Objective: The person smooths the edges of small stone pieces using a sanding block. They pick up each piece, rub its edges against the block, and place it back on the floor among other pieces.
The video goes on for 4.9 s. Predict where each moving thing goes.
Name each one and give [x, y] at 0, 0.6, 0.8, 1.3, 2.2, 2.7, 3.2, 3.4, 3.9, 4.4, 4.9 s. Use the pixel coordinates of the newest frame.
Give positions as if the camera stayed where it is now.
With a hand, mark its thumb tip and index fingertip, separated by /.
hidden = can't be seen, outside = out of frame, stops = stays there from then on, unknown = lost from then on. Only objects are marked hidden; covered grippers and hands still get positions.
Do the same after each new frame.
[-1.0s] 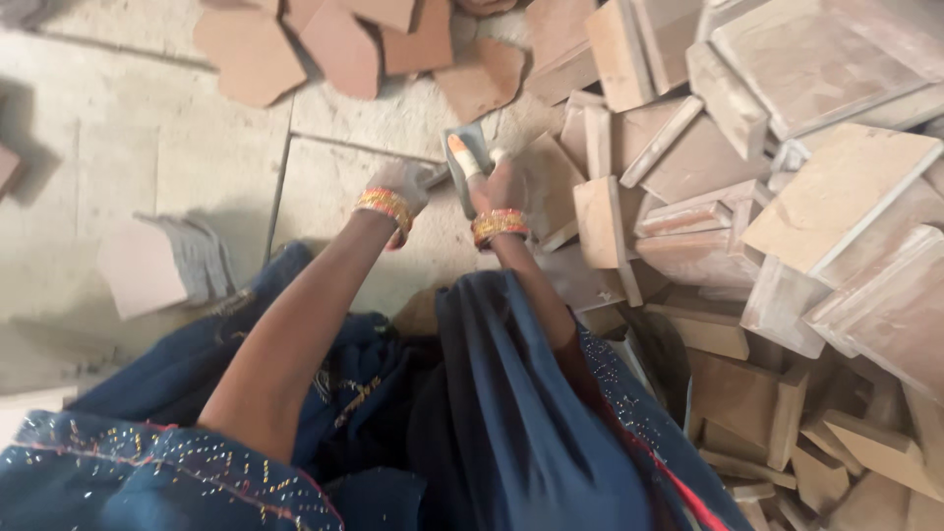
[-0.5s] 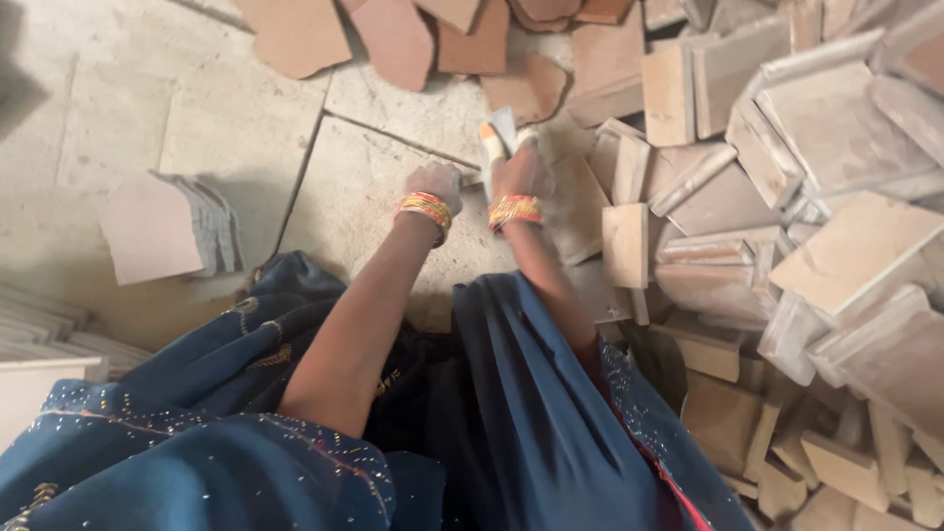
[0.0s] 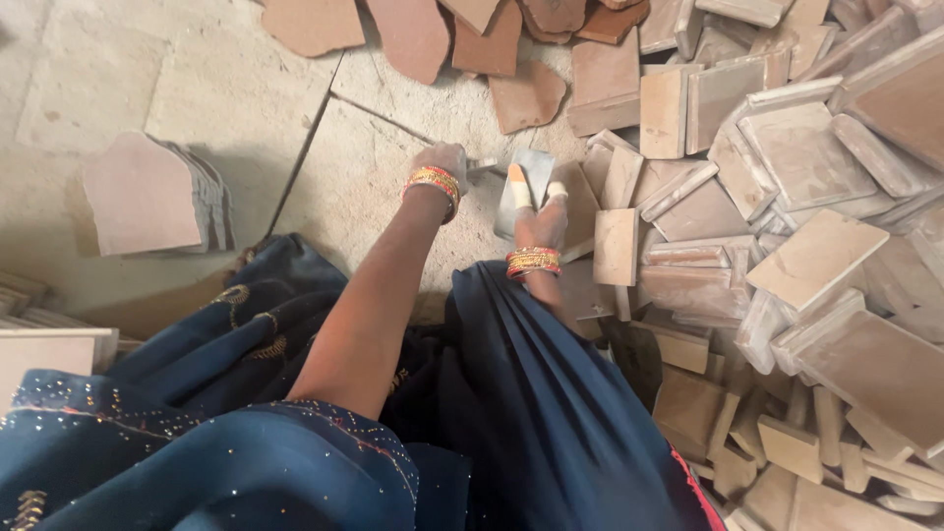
grey sanding block: [528, 186] [484, 172] [491, 146] [511, 190] [491, 139] [522, 178] [519, 164] [498, 185] [510, 170] [455, 165] [455, 161]
small thin stone tile piece: [484, 167] [465, 173] [470, 173] [480, 171] [472, 174] [480, 175] [481, 176] [472, 176] [455, 176] [433, 180] [438, 174]
left hand: [459, 175]/[455, 170] [453, 180]/[450, 177] [462, 181]/[456, 181] [459, 182]/[456, 176] [466, 183]/[461, 183] [461, 178]/[456, 180] [459, 180]/[457, 179] [463, 177]/[457, 178] [448, 189]/[444, 176] [438, 191]/[434, 187] [440, 183]/[438, 180]
right hand: [526, 193]/[542, 188] [481, 182]/[495, 184] [492, 172]/[503, 159] [503, 205]/[523, 205] [493, 158]/[503, 150] [520, 191]/[533, 180] [513, 180]/[529, 172] [495, 196]/[519, 189] [502, 170]/[525, 165] [463, 186]/[473, 179] [465, 181]/[474, 171]

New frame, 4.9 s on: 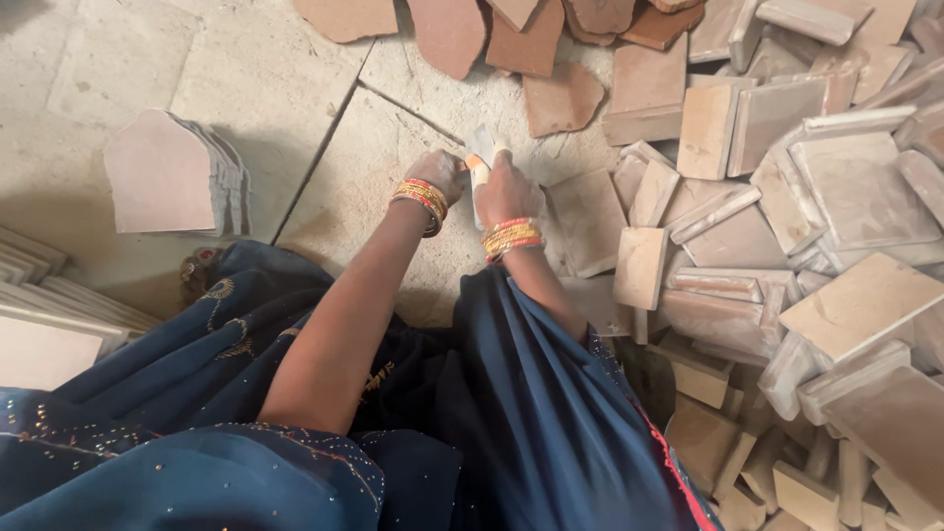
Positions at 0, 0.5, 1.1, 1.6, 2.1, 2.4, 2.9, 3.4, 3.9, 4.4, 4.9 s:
grey sanding block: [481, 158] [483, 156] [504, 186] [474, 156] [486, 135] [492, 169] [489, 129] [530, 186] [489, 152] [502, 168] [502, 188]
small thin stone tile piece: [463, 170] [467, 176] [473, 176] [465, 174] [471, 173] [471, 174] [476, 178] [491, 176] [477, 176] [478, 176] [483, 169]
left hand: [463, 180]/[463, 176] [469, 182]/[469, 185] [460, 184]/[470, 179] [466, 183]/[461, 183] [467, 176]/[471, 174] [468, 177]/[471, 178] [465, 187]/[482, 174] [463, 185]/[474, 178] [463, 180]/[481, 175] [463, 184]/[475, 181] [462, 183]/[470, 181]
right hand: [489, 180]/[500, 170] [494, 171]/[502, 152] [501, 197]/[526, 179] [484, 181]/[491, 173] [494, 165]/[505, 152] [501, 191]/[512, 182] [499, 156]/[507, 144] [525, 196]/[546, 192] [502, 174]/[509, 156] [504, 189]/[517, 186] [508, 211]/[520, 209]

